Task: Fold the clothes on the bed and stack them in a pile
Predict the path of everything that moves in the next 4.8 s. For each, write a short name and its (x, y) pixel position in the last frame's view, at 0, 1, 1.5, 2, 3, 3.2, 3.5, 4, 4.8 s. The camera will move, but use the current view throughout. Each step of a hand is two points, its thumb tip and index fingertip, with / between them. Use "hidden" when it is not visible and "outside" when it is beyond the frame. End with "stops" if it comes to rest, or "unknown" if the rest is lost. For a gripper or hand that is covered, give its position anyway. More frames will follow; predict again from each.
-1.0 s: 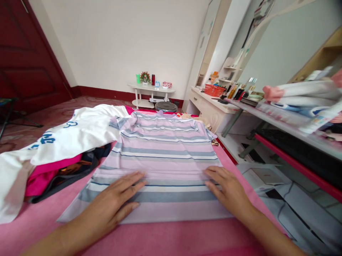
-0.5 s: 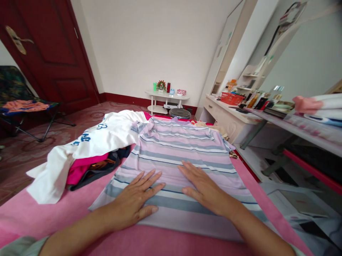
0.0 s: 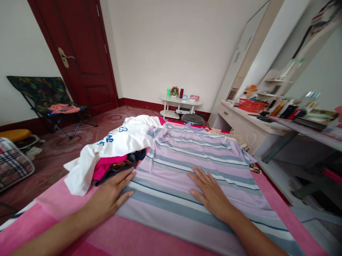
lilac and grey striped polo shirt: (197, 167) (181, 159) (181, 160) (201, 164) (202, 163) (202, 162) (199, 161) (195, 160) (201, 161)
left hand: (131, 192)/(137, 173) (136, 189)/(134, 188) (148, 187)/(151, 183) (184, 218)/(194, 214) unknown
right hand: (192, 192)/(188, 175) (153, 131)/(153, 130) (163, 120)/(162, 122) unknown

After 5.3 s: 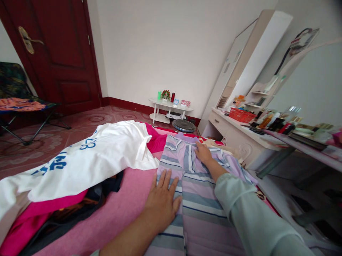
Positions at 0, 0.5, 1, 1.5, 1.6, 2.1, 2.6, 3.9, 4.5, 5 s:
lilac and grey striped polo shirt: (199, 185) (199, 187) (206, 193) (208, 197) (209, 199) (202, 207) (211, 216) (189, 195) (185, 184) (188, 184)
left hand: (183, 196)/(179, 178) (182, 197)/(179, 179) (180, 197)/(179, 179) (180, 197)/(179, 179) (180, 197)/(179, 179) (180, 197)/(179, 182) (190, 185)/(198, 176) (174, 160)/(174, 156) (175, 168)/(180, 158) (175, 164)/(171, 154)
right hand: (197, 149)/(196, 142) (196, 158)/(196, 149) (249, 173)/(248, 167) unknown

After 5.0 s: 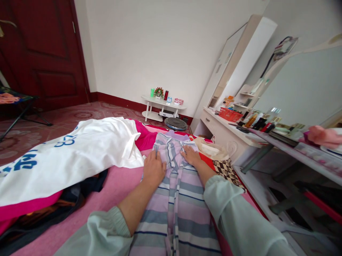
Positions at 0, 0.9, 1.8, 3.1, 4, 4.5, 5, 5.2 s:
lilac and grey striped polo shirt: (175, 181) (173, 181) (172, 182) (173, 182) (172, 191) (173, 209) (173, 211) (174, 216)
left hand: (164, 162)/(160, 152) (167, 164)/(167, 153) (163, 148)/(163, 137) (171, 168)/(161, 150) (170, 167)/(162, 150) (153, 227)/(161, 209) outside outside
right hand: (182, 152)/(183, 147) (171, 143)/(174, 135) (173, 152)/(175, 146) (176, 151)/(181, 147) (184, 192)/(185, 174) outside outside outside

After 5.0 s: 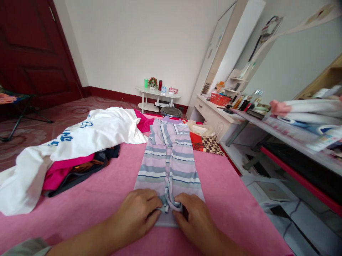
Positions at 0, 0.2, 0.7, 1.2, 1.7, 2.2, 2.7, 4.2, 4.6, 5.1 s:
lilac and grey striped polo shirt: (169, 164) (169, 164) (170, 164) (170, 162) (169, 161) (170, 162) (171, 162) (171, 153) stops
left hand: (159, 211)/(159, 213) (152, 199)/(151, 204) (161, 215)/(164, 218) (148, 191)/(148, 195) (149, 202)/(152, 203) (157, 223)/(163, 224) (136, 201)/(146, 203) (163, 132)/(162, 126) (166, 134)/(167, 129) (174, 152)/(175, 143)
right hand: (178, 212)/(175, 210) (181, 212)/(172, 205) (176, 233)/(168, 221) (167, 196)/(169, 188) (170, 167)/(165, 165) (181, 195)/(170, 193) (207, 195)/(195, 190) (190, 139)/(191, 136) (189, 139)/(189, 132) (175, 149)/(176, 141)

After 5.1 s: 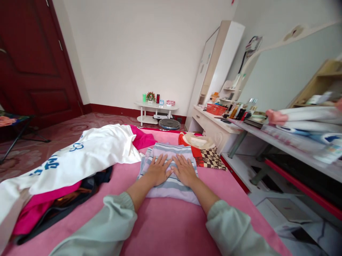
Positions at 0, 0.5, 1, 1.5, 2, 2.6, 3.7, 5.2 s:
lilac and grey striped polo shirt: (169, 171) (169, 171) (166, 170) (166, 170) (166, 171) (173, 172) (171, 174) (172, 164)
left hand: (172, 170)/(172, 159) (165, 184)/(164, 172) (146, 164)/(144, 160) (152, 164)/(148, 161) (146, 161)/(144, 156) (160, 172)/(158, 161) (160, 172)/(158, 160) (145, 194)/(147, 191)
right hand: (173, 166)/(173, 157) (173, 180)/(176, 168) (180, 177)/(177, 171) (180, 177)/(177, 171) (179, 177)/(177, 171) (205, 168)/(203, 166) (205, 209)/(198, 207) (155, 154)/(156, 153)

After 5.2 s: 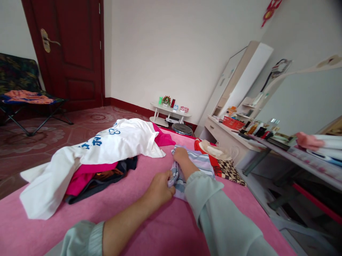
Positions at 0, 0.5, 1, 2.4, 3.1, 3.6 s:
lilac and grey striped polo shirt: (192, 167) (171, 154) (210, 194) (197, 192) (195, 190) (203, 192)
left hand: (170, 188)/(172, 186) (171, 154)/(169, 152) (240, 232)/(237, 212) (183, 157)/(183, 148) (187, 157)/(184, 159) (187, 153)/(183, 156)
right hand: (175, 154)/(175, 154) (181, 131)/(181, 131) unknown

